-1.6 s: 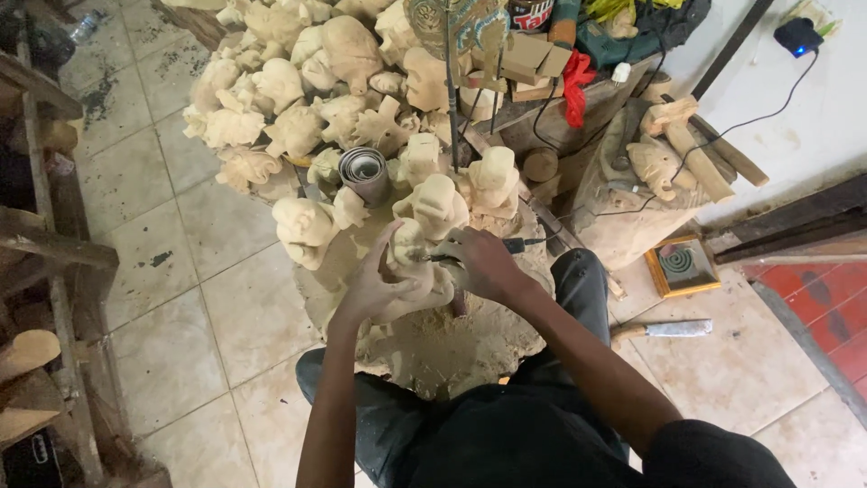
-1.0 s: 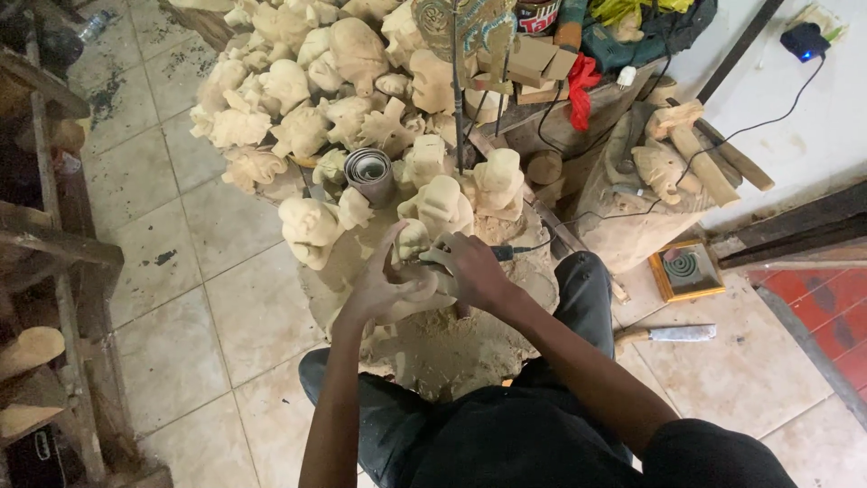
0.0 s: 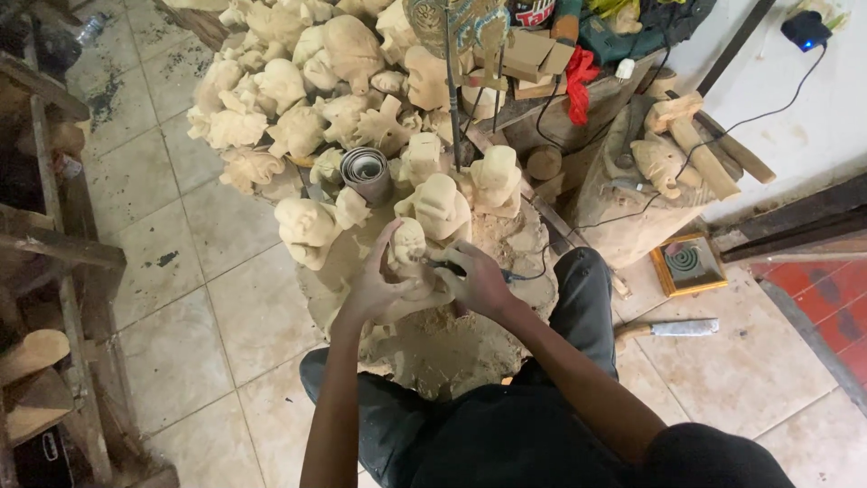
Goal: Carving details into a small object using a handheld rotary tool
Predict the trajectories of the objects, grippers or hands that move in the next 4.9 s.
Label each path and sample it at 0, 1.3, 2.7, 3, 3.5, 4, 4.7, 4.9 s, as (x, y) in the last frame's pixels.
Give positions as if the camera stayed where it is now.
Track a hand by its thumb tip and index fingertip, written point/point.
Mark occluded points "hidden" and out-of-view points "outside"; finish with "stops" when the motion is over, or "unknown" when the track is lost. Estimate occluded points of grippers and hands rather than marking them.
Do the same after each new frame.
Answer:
small carved wooden figurine: (410, 263) (410, 262) (411, 258) (402, 248) (394, 247) stops
black corded rotary tool: (469, 271) (467, 273) (461, 280) (459, 273) (444, 265) (434, 272) stops
left hand: (424, 287)/(401, 219) (423, 281)/(399, 217) (436, 304)/(399, 210) (424, 275)/(381, 214) (412, 277)/(366, 209) (411, 271)/(363, 209) stops
right hand: (437, 265)/(438, 256) (431, 274)/(432, 271) (443, 279)/(443, 273) (442, 276)/(443, 265) (431, 265)/(437, 260) (418, 271)/(425, 266) stops

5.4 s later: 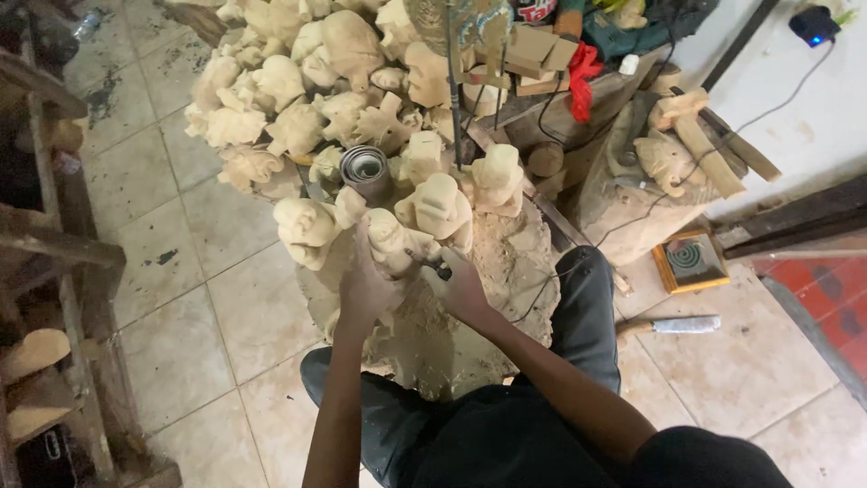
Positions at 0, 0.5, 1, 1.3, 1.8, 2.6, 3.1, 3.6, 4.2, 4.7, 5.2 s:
small carved wooden figurine: (396, 244) (400, 244) (397, 244) (391, 244) (392, 243) (388, 244) (389, 244) (412, 263) (412, 268) stops
black corded rotary tool: (439, 268) (432, 278) (434, 275) (434, 272) (436, 268) (434, 265) (436, 268) (457, 290) (460, 294) (460, 294) (464, 279)
left hand: (413, 272)/(367, 210) (413, 277)/(371, 217) (415, 268)/(368, 210) (413, 269)/(358, 218) (411, 277)/(360, 210) (406, 281)/(347, 218) (406, 267)/(340, 220) (420, 297)/(391, 236) (404, 298)/(384, 235) (404, 284)/(401, 236) (402, 281)/(402, 238)
right hand: (427, 267)/(433, 264) (414, 279)/(422, 271) (422, 269)/(429, 265) (420, 265)/(427, 261) (421, 263)/(426, 258) (419, 263)/(425, 257) (419, 264)/(425, 258) (433, 294)/(437, 279) (435, 303)/(434, 283) (442, 301)/(432, 284) (437, 288)/(429, 281)

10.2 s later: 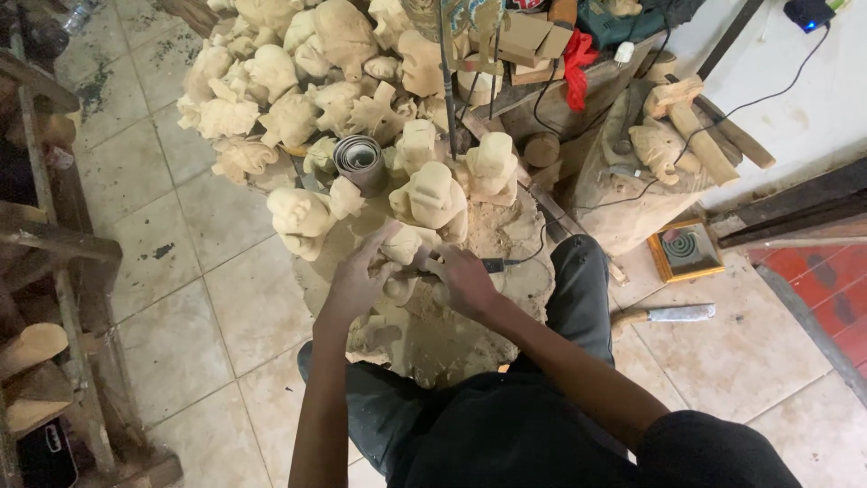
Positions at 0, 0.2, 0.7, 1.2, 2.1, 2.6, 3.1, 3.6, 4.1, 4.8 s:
black corded rotary tool: (458, 270) (458, 266) (460, 256) (458, 253) (462, 254) (462, 268) (454, 274) (451, 279) (454, 278) (469, 288)
left hand: (395, 269)/(398, 222) (397, 265)/(399, 220) (395, 268)/(399, 226) (395, 266)/(398, 225) (392, 268)/(399, 223) (392, 268)/(398, 226) (378, 263)/(393, 223) stops
right hand: (428, 278)/(426, 262) (424, 275)/(425, 263) (430, 271)/(428, 260) (431, 275)/(425, 255) (433, 272)/(432, 257) (434, 273)/(428, 258) (422, 279)/(418, 262) (421, 284)/(418, 272) (423, 284)/(419, 270) (442, 288)/(446, 272)

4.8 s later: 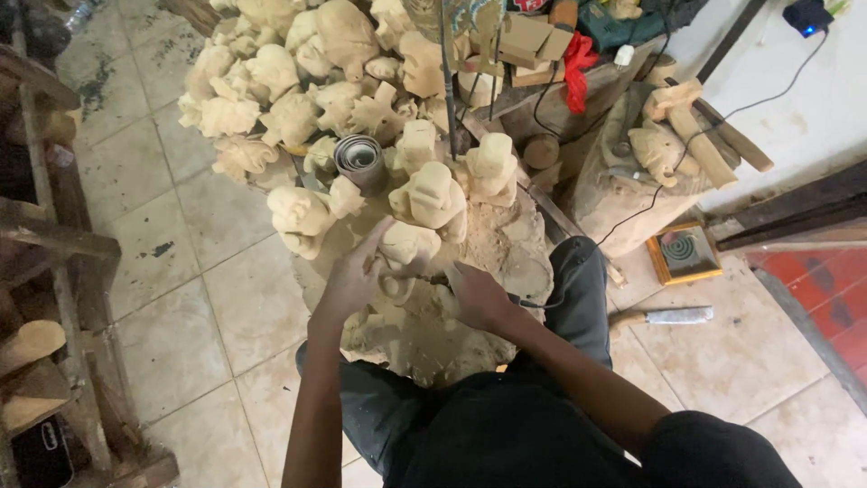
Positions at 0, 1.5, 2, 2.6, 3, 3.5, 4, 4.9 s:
black corded rotary tool: (467, 289) (441, 288) stops
left hand: (379, 263)/(392, 216) (391, 294)/(373, 246) stops
right hand: (440, 288)/(445, 272) (411, 288)/(412, 282) (410, 284)/(414, 276) (413, 284)/(415, 282) (409, 284)/(410, 276) stops

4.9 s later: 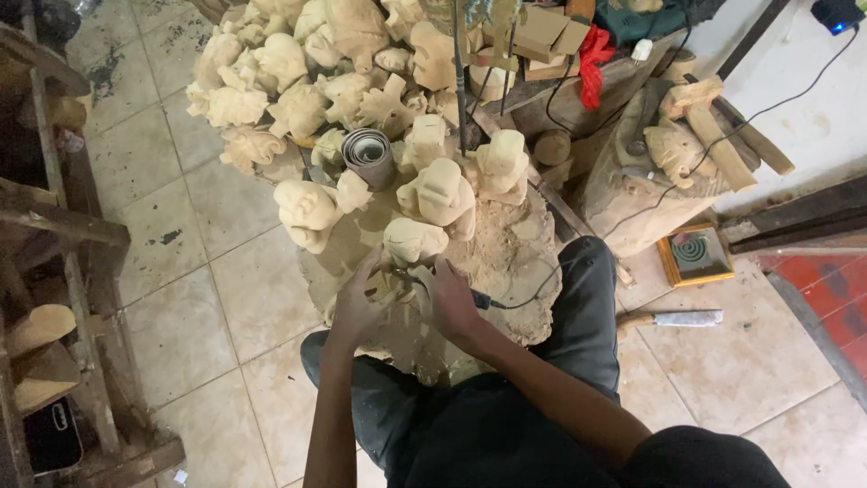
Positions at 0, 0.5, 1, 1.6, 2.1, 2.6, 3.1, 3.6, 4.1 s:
right hand: (414, 283)/(414, 274) (418, 278)/(415, 262) (432, 286)/(432, 275) (428, 289)/(429, 280) (427, 286)/(427, 279) (425, 287)/(425, 273) (420, 282)/(419, 271) (420, 283)/(421, 277) (439, 289)/(439, 274)

